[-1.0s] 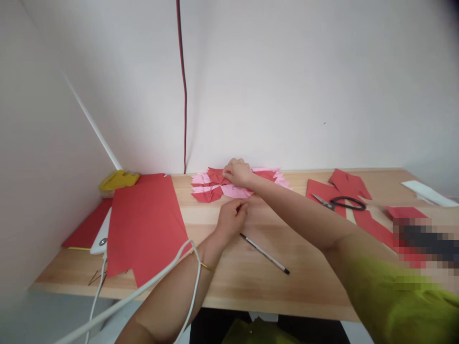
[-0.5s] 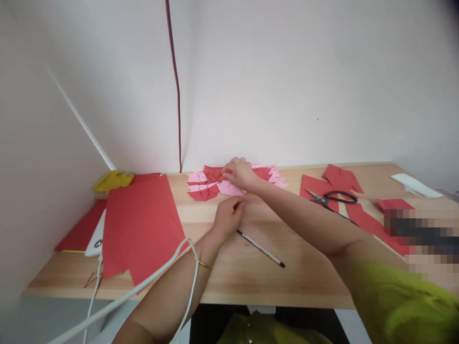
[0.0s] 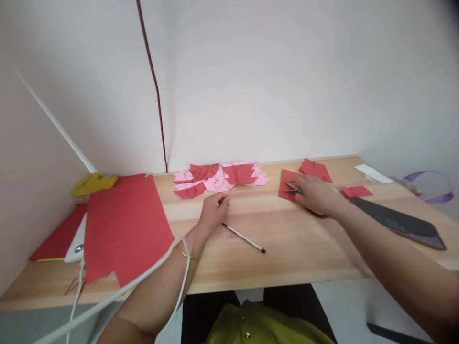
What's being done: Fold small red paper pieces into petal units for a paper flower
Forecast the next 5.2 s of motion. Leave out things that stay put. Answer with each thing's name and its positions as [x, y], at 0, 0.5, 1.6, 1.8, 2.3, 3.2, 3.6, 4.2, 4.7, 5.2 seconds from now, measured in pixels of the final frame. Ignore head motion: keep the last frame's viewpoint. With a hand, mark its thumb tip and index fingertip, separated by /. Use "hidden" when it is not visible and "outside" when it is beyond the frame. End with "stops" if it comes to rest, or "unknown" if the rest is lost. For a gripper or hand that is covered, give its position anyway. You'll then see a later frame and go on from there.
black-handled scissors: [300, 192] [309, 187] [323, 174] stops
small red paper piece: [288, 183] [288, 183] [291, 186] [280, 185] [244, 196] [230, 182] [230, 182] [241, 194] [245, 188] [235, 187]
black and white pen: [244, 238] [244, 238] [244, 238] [244, 238] [244, 238] [244, 238] [253, 217] [282, 201] [311, 184] [311, 184]
left hand: [228, 198]/[230, 203] [228, 198]/[230, 204] [229, 199]/[230, 205] [233, 200]/[231, 193] [234, 202]/[234, 197] [216, 186]/[216, 180] [216, 186]/[215, 180] [224, 194]/[226, 189] [209, 187]/[230, 185] [225, 189]/[235, 186]
right hand: [296, 193]/[287, 184] [309, 190]/[304, 180] [302, 195]/[304, 197] [286, 189]/[287, 193] [259, 201]/[244, 193] [254, 209]/[261, 214] [268, 224]/[257, 223] [280, 185]/[276, 170] [260, 199]/[255, 200] [255, 202]/[257, 205]

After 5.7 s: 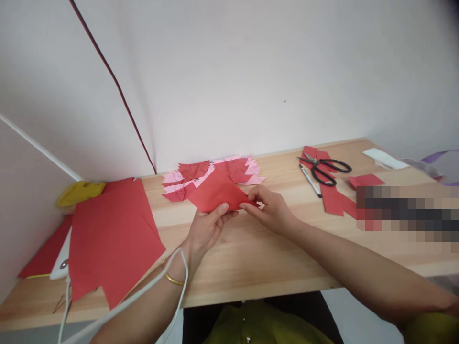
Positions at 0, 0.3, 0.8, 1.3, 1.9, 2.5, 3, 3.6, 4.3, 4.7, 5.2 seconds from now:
small red paper piece: [219, 191] [216, 192] [214, 191] [210, 192] [209, 191] [210, 191] [213, 193] [223, 199] [234, 194] [236, 199] [242, 217]
left hand: [227, 206]/[224, 196] [224, 202]/[222, 198] [221, 199]/[220, 196] [224, 201]/[220, 196] [221, 199]/[218, 196] [221, 199]/[218, 196] [226, 202]/[224, 198] [237, 210]/[233, 203] [224, 201]/[221, 208] [218, 200]/[214, 213] [239, 224]/[242, 226]
right hand: [243, 205]/[247, 202] [242, 205]/[241, 205] [241, 208]/[244, 214] [242, 211]/[246, 217] [243, 210]/[239, 210] [242, 210]/[249, 215] [240, 209]/[244, 214] [242, 205]/[240, 212] [249, 195]/[250, 203] [248, 199]/[259, 208] [245, 214]/[253, 217]

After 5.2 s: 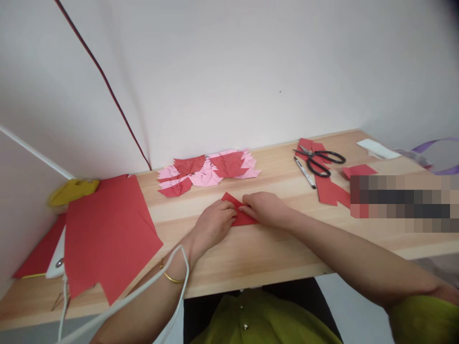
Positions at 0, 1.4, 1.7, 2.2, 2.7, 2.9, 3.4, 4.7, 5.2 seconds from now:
left hand: [235, 217]/[239, 219] [242, 222]/[244, 214] [242, 222]/[244, 217] [235, 223]/[247, 218] [236, 227]/[253, 224] [235, 228]/[253, 224] [229, 226]/[241, 227] [219, 228]/[229, 232] [230, 226]/[230, 228]
right hand: [242, 207]/[249, 210] [265, 217]/[273, 218] [265, 217]/[273, 219] [266, 215]/[267, 215] [266, 218]/[263, 227] [264, 218]/[261, 228] [268, 219]/[259, 228] [257, 222]/[250, 224] [240, 229]/[236, 236]

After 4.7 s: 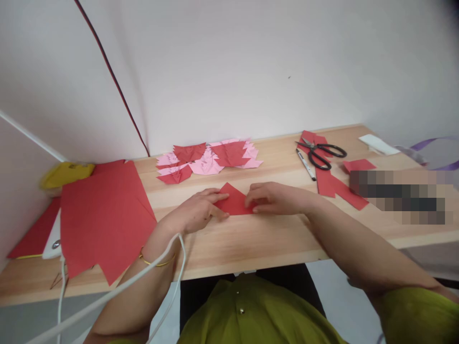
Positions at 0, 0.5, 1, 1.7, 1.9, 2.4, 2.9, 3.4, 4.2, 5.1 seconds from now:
small red paper piece: [234, 201] [234, 195] [237, 201] [237, 199] [239, 201] [232, 200] [237, 194] [235, 182] [231, 180] [234, 193]
left hand: [219, 215]/[228, 219] [229, 213]/[230, 215] [226, 214]/[226, 209] [218, 212]/[223, 205] [220, 213]/[225, 198] [214, 209]/[216, 190] [221, 199]/[219, 196] [220, 186]/[215, 189] [217, 183]/[214, 185] [213, 202]/[218, 205]
right hand: [257, 210]/[250, 212] [240, 216]/[235, 223] [257, 218]/[252, 226] [290, 211]/[283, 218] [264, 204]/[261, 197] [240, 205]/[244, 190] [239, 198]/[240, 186] [241, 188]/[233, 179] [242, 182]/[239, 181] [251, 196]/[248, 200]

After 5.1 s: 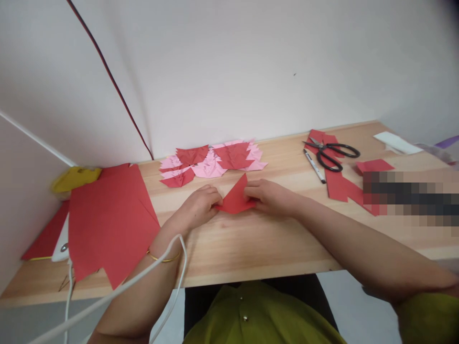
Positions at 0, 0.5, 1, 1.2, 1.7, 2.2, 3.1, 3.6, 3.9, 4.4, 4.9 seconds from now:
left hand: [215, 206]/[221, 209] [219, 208]/[219, 212] [220, 203]/[216, 209] [220, 201]/[215, 207] [221, 202]/[217, 207] [220, 200]/[215, 205] [220, 201]/[223, 192] [224, 205]/[236, 206] [225, 206]/[237, 208] [219, 206]/[231, 210] [231, 205]/[229, 201]
right hand: [254, 200]/[251, 204] [249, 206]/[253, 208] [247, 198]/[257, 202] [247, 197]/[255, 202] [246, 193]/[252, 200] [246, 195]/[252, 199] [246, 196]/[245, 190] [245, 203]/[237, 207] [245, 205]/[238, 210] [259, 203]/[255, 213] [261, 203]/[256, 213]

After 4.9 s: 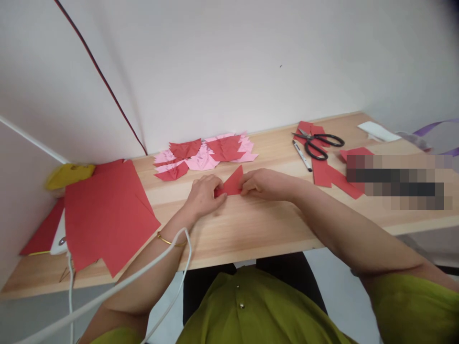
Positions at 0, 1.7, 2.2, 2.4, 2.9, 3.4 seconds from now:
small red paper piece: [232, 184] [228, 184] [229, 194] [230, 194] [229, 192] [224, 191]
left hand: [223, 194]/[221, 191] [218, 198]/[221, 186] [215, 183]/[214, 185] [217, 185]/[214, 183] [207, 174]/[210, 181] [212, 183]/[210, 181]

